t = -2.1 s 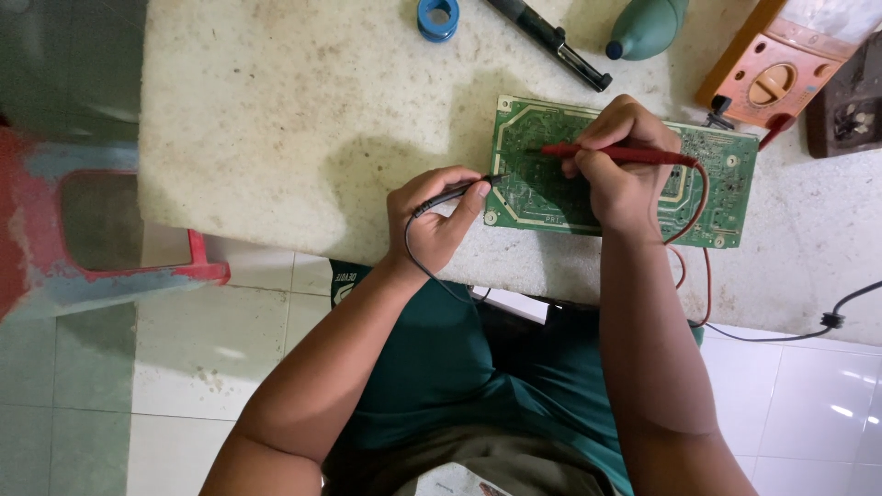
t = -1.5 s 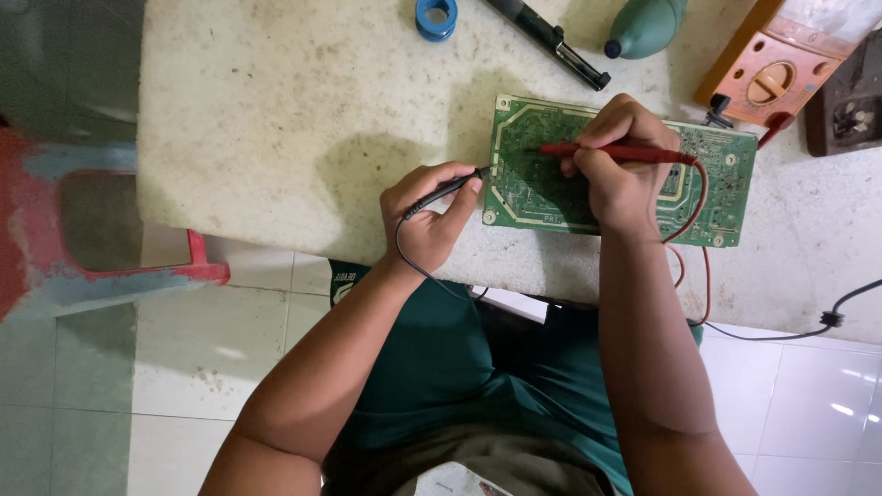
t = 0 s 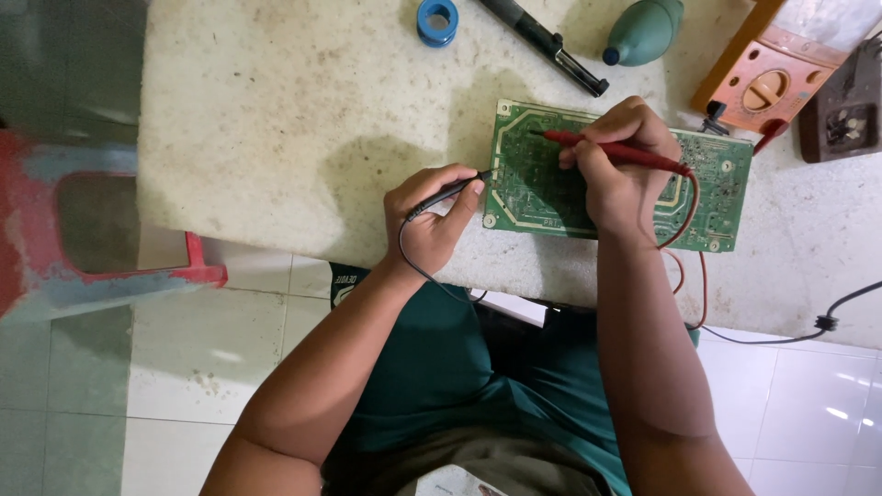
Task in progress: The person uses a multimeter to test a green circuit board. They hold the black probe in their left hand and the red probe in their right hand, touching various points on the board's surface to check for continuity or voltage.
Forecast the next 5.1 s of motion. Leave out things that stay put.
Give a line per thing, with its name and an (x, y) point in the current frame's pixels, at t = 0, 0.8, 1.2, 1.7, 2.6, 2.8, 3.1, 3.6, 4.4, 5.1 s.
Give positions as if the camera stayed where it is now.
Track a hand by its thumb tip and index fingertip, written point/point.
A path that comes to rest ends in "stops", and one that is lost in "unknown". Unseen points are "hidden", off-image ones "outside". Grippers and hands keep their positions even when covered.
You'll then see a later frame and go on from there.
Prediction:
black multimeter probe: (448, 192) (448, 192) (446, 190) (450, 166) stops
left hand: (481, 180)/(476, 172) (481, 181)/(476, 174) (479, 179)/(475, 171) (486, 154)/(478, 142) stops
right hand: (579, 141)/(591, 143) (576, 141)/(588, 139) (577, 139)/(587, 138) (576, 143)/(585, 141) (576, 140)/(585, 140) (575, 142)/(586, 140) (570, 144)/(584, 139) (569, 146)/(587, 147) (569, 145)/(583, 145) (553, 149)/(566, 142)

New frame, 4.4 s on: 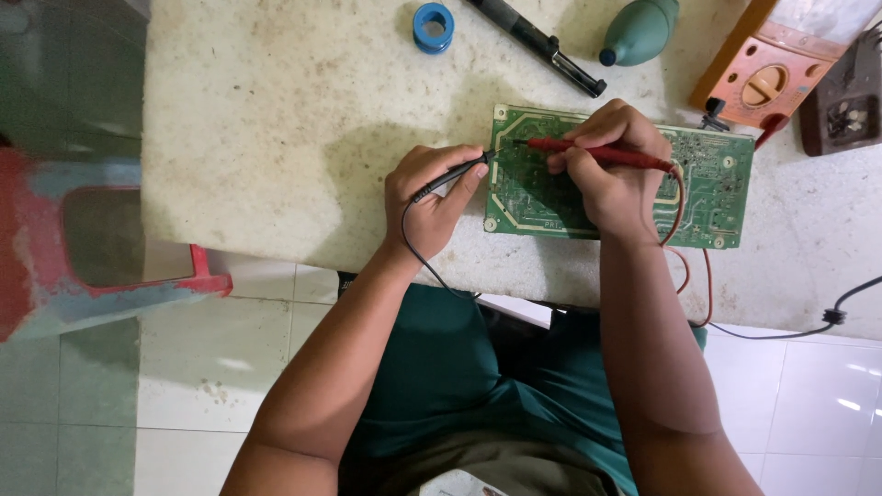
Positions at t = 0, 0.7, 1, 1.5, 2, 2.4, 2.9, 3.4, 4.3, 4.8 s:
black multimeter probe: (452, 174) (452, 174) (453, 173) (452, 173) (465, 186) (464, 185) (466, 184) (465, 184) (463, 185) (481, 191)
red multimeter probe: (601, 153) (599, 157) (629, 165) (626, 163) (626, 162) stops
left hand: (485, 164)/(480, 152) (486, 164)/(480, 152) (486, 165)/(479, 152) (485, 164)/(479, 151) (500, 176)/(500, 166) (498, 177)/(497, 170) (496, 175)/(496, 166) (495, 176)/(497, 165) (493, 177)/(495, 165) (519, 181)/(520, 172)
right hand: (569, 147)/(582, 147) (553, 152)/(565, 144) (584, 163)/(602, 163) (583, 160)/(595, 159) (583, 161)/(596, 158) (584, 158)/(594, 157) (584, 160)/(595, 158) (587, 157)/(604, 154) (588, 154)/(596, 150) (590, 150)/(598, 149)

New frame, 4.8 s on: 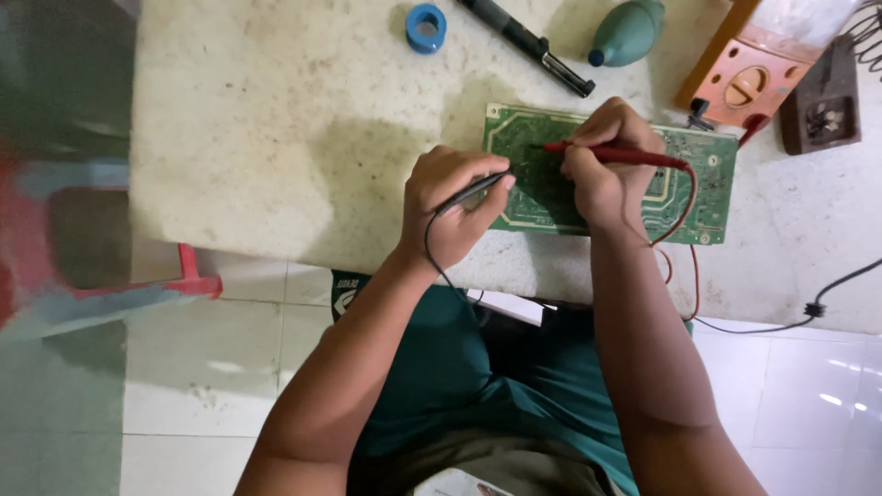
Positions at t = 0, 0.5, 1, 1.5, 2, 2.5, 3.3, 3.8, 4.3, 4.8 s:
left hand: (512, 177)/(512, 169) (502, 184)/(498, 185) (497, 184)/(494, 190) (496, 187)/(491, 192) (499, 188)/(495, 192) (500, 187)/(497, 191) (499, 187)/(495, 191) (498, 187)/(494, 191) (499, 182)/(496, 188) (497, 177)/(493, 183)
right hand: (580, 148)/(588, 147) (579, 151)/(591, 150) (577, 151)/(588, 150) (579, 151)/(587, 150) (578, 151)/(587, 149) (576, 151)/(588, 150) (579, 166)/(594, 167) stops

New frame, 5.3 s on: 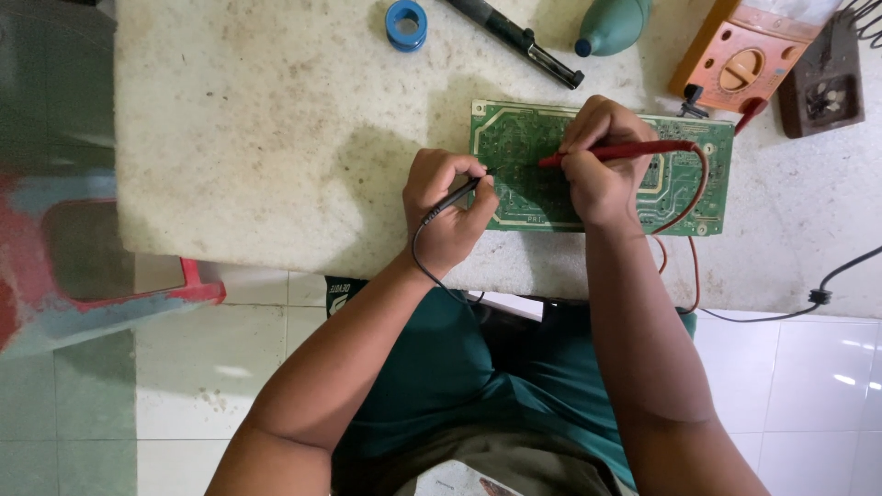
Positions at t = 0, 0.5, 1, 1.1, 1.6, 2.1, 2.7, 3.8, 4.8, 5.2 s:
red multimeter probe: (615, 152) (615, 152) (615, 152) (615, 152) (616, 152) (616, 151) (614, 152) (617, 189) stops
left hand: (485, 174)/(480, 181) (484, 175)/(479, 181) (487, 176)/(481, 182) (486, 176)/(481, 183) (486, 175)/(482, 182) (484, 175)/(480, 182) (485, 176)/(481, 183) (487, 174)/(482, 182) (491, 181)/(486, 188) (502, 187)/(493, 193)
right hand: (568, 160)/(579, 159) (565, 159)/(580, 158) (568, 162)/(580, 158) (568, 162)/(580, 158) (568, 160)/(577, 158) (567, 161)/(580, 158) (566, 159)/(579, 158) (568, 180)/(592, 187) (564, 180)/(585, 187) (563, 180)/(585, 185)

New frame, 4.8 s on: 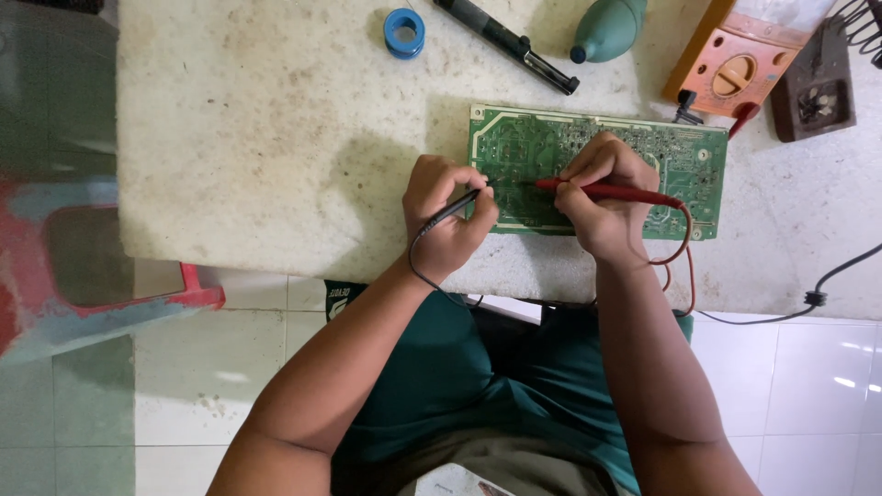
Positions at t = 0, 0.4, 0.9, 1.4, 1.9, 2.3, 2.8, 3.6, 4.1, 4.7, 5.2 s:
black multimeter probe: (456, 205) (467, 204) (470, 204) (469, 203) (470, 203) (467, 203) (469, 202) (469, 202) (469, 201) (473, 211) (484, 211)
red multimeter probe: (608, 192) (607, 190) (608, 191) (607, 191) (608, 192) (642, 189) (661, 191) (650, 195) stops
left hand: (488, 185)/(483, 192) (498, 191)/(490, 197) (498, 190)/(490, 196) (498, 188)/(491, 195) (499, 188)/(490, 195) (499, 188)/(493, 192) (496, 188)/(493, 192) (498, 188)/(492, 193) (499, 188)/(493, 192) (504, 197)/(499, 204) (510, 196)/(511, 201)
right hand: (560, 183)/(580, 190) (559, 184)/(581, 188) (561, 184)/(580, 189) (562, 184)/(581, 189) (562, 184)/(581, 188) (598, 180)/(616, 185) (620, 183)/(641, 188) (608, 188)/(631, 191) stops

